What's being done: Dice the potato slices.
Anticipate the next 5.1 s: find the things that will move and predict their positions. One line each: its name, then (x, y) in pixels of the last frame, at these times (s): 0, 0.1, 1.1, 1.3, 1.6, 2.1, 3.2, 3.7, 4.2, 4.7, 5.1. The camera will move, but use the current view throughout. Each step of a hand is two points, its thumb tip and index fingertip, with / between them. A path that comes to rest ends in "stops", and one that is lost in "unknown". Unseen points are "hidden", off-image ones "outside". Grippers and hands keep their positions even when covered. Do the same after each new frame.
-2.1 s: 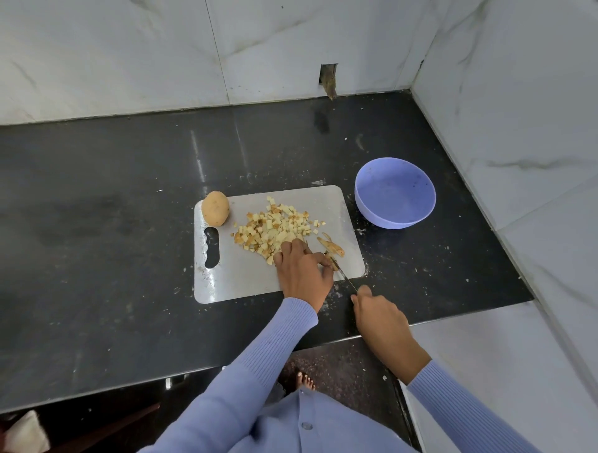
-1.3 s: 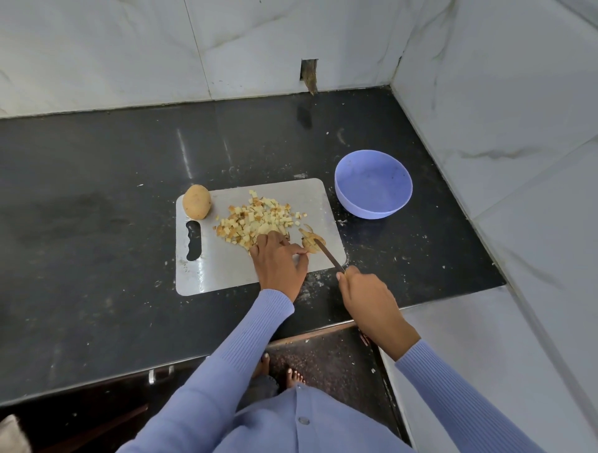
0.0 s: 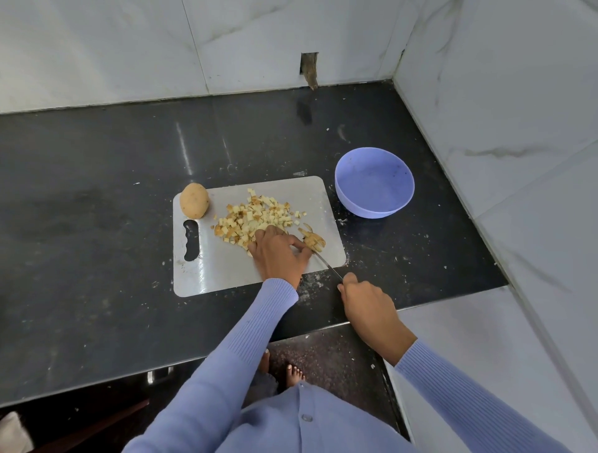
yellow-handled knife: (335, 271) (338, 273) (311, 220) (327, 219) (327, 215) (312, 212) (328, 250) (332, 265) (327, 252) (321, 250) (332, 265)
left hand: (305, 245)/(300, 245) (304, 244)/(300, 243) (294, 243)/(304, 231) (301, 248)/(303, 232) (302, 245)/(303, 234) (306, 244)/(306, 224) (310, 250)/(311, 244) (310, 248)/(311, 247) stops
right hand: (340, 280)/(347, 283) (343, 283)/(349, 286) (312, 245)/(315, 236) (321, 237)/(326, 232) (324, 230)/(326, 230) (318, 228)/(319, 230) (329, 255)/(333, 268) (331, 278)/(337, 285) (326, 257)/(332, 271) (321, 255)/(326, 263) (333, 273)/(340, 281)

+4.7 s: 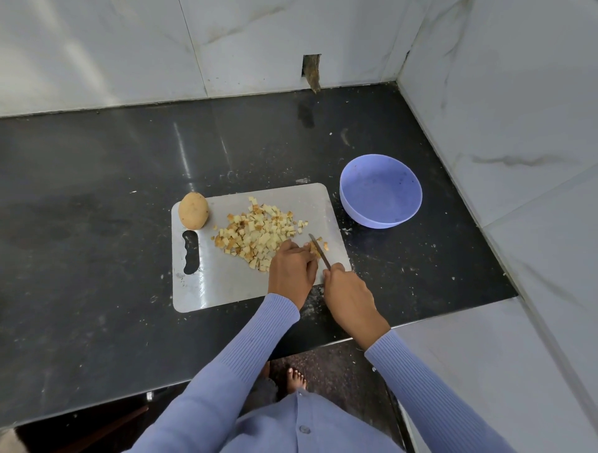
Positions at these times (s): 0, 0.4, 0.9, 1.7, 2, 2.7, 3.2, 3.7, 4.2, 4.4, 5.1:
yellow-handled knife: (326, 262) (337, 278) (330, 265) (336, 284) (337, 268) (321, 266) (333, 286) (324, 271) (320, 271) (326, 281) (346, 256)
left hand: (311, 262)/(311, 261) (313, 262)/(311, 259) (311, 265)/(311, 259) (308, 263)/(311, 260) (308, 265)/(309, 258) (303, 265)/(303, 262) (303, 264)/(302, 265) (302, 265)/(300, 261) (302, 259)/(299, 260) (302, 259)/(299, 260) (287, 253)/(294, 245)
right hand: (325, 268)/(331, 275) (339, 287)/(345, 294) (329, 270)/(335, 285) (339, 295)/(345, 302) (337, 276)/(342, 287) (323, 273)/(328, 278) (338, 296)/(344, 301) (324, 275)/(331, 284) (321, 277)/(327, 283) (330, 288)/(336, 292) (336, 277)/(351, 277)

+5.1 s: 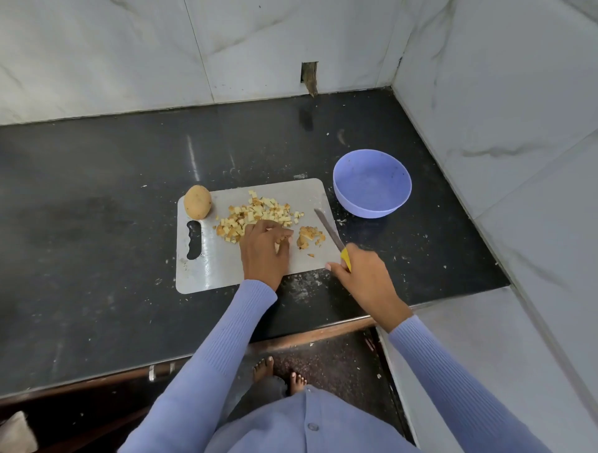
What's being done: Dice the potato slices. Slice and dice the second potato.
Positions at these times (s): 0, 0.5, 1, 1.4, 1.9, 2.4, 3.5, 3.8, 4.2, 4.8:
yellow-handled knife: (337, 241) (303, 205) (316, 208) (300, 191) (307, 209) (266, 180) (349, 216) (340, 237) (329, 243) (326, 239)
whole brown potato: (197, 202) (197, 202) (197, 202) (197, 202) (197, 202) (198, 196) (310, 238) (307, 241) (310, 236) (311, 236)
bunch of potato strips: (310, 237) (289, 235) hidden hidden hidden hidden hidden hidden hidden hidden
left hand: (283, 240)/(289, 232) (261, 239)/(269, 229) (254, 237)/(262, 228) (253, 237)/(261, 227) (250, 237)/(259, 228) (206, 221)/(207, 196) (322, 256)/(314, 221) (315, 257)/(308, 225) (317, 253)/(307, 221) (316, 253)/(307, 218)
right hand: (329, 261)/(343, 261) (299, 229)/(303, 225) (307, 254)/(318, 233) (297, 218)/(300, 212) (302, 240)/(307, 232) (257, 201)/(265, 201) (343, 230)/(343, 239) (339, 246)/(334, 255) (330, 251)/(328, 262) (326, 245)/(332, 257)

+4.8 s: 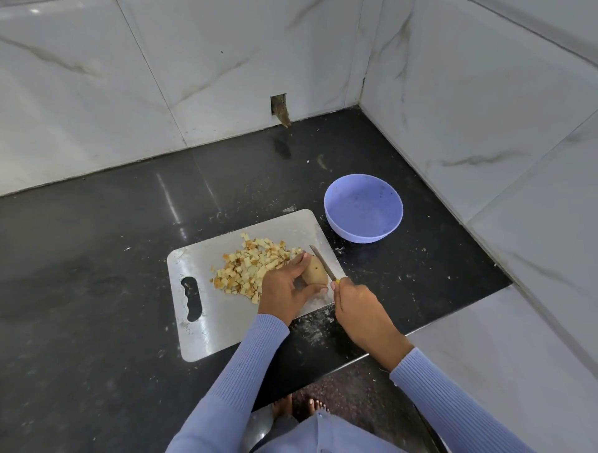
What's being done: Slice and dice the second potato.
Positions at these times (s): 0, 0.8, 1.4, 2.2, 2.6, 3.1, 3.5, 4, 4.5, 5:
yellow-handled knife: (331, 274) (330, 279) (344, 297) (335, 245) (325, 273) (327, 278) (328, 285) (325, 281) (324, 283) (333, 296)
left hand: (323, 290)/(307, 255) (324, 292)/(309, 257) (325, 289)/(306, 256) (320, 291)/(303, 257) (317, 290)/(300, 258) (322, 292)/(305, 260) (318, 290)/(303, 258) (322, 280)/(306, 256) (317, 280)/(305, 257) (315, 283)/(301, 259)
right hand: (332, 281)/(340, 291) (328, 283)/(335, 296) (347, 306)/(351, 320) (332, 271)/(334, 265) (329, 282)/(333, 288) (326, 287)/(332, 299) (325, 297)/(333, 308) (334, 293)/(332, 287) (332, 296)/(330, 292) (332, 304)/(339, 312)

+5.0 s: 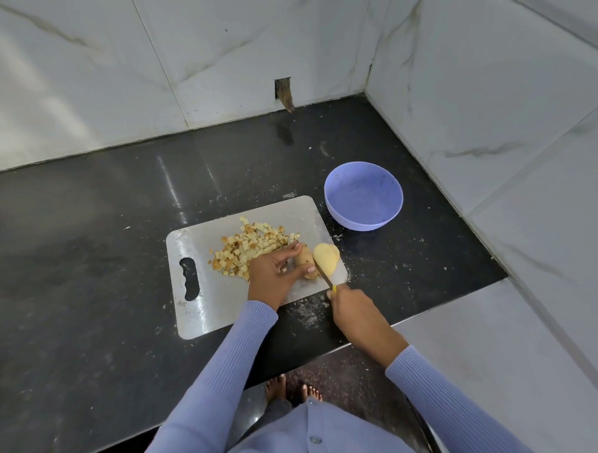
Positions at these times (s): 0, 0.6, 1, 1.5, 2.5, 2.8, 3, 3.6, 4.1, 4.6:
yellow-handled knife: (329, 281) (321, 261) (320, 260) (322, 263) (330, 291) (337, 296) (337, 294) (318, 260) (328, 266) (334, 271)
left hand: (312, 268)/(299, 243) (315, 273)/(299, 242) (315, 272)/(299, 242) (314, 272)/(302, 244) (316, 272)/(304, 241) (315, 275)/(301, 242) (317, 277)/(303, 243) (312, 276)/(296, 244) (320, 274)/(300, 241) (310, 282)/(292, 245)
right hand: (328, 289)/(334, 297) (322, 270)/(326, 284) (321, 270)/(323, 282) (321, 275)/(327, 283) (329, 303)/(335, 312) (339, 310)/(344, 318) (339, 306)/(343, 319) (319, 270)/(324, 289) (328, 276)/(330, 293) (335, 280)/(337, 295)

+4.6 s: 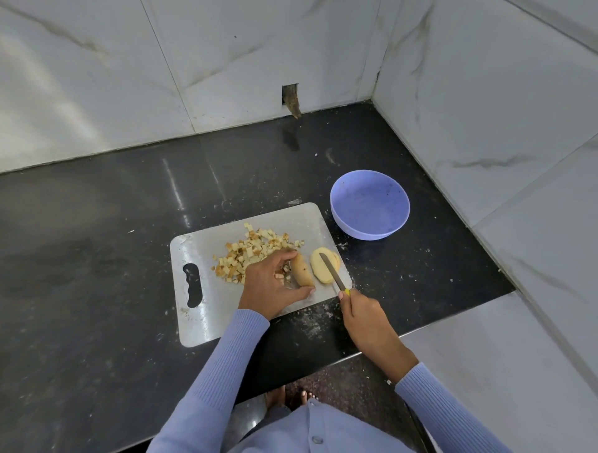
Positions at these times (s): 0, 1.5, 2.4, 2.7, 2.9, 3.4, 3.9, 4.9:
yellow-handled knife: (338, 280) (316, 275) (317, 281) (320, 291) (317, 286) (327, 307) (337, 314) (326, 274)
left hand: (314, 292)/(296, 254) (311, 293)/(301, 258) (310, 286)/(304, 255) (309, 288)/(305, 256) (310, 289)/(304, 256) (316, 293)/(303, 257) (315, 292)/(303, 263) (324, 294)/(301, 256)
right hand: (339, 290)/(341, 305) (314, 286)/(320, 292) (317, 293)/(319, 296) (319, 301)/(321, 310) (319, 300)/(321, 304) (328, 321)/(333, 324) (338, 326)/(345, 341) (327, 286)/(332, 300)

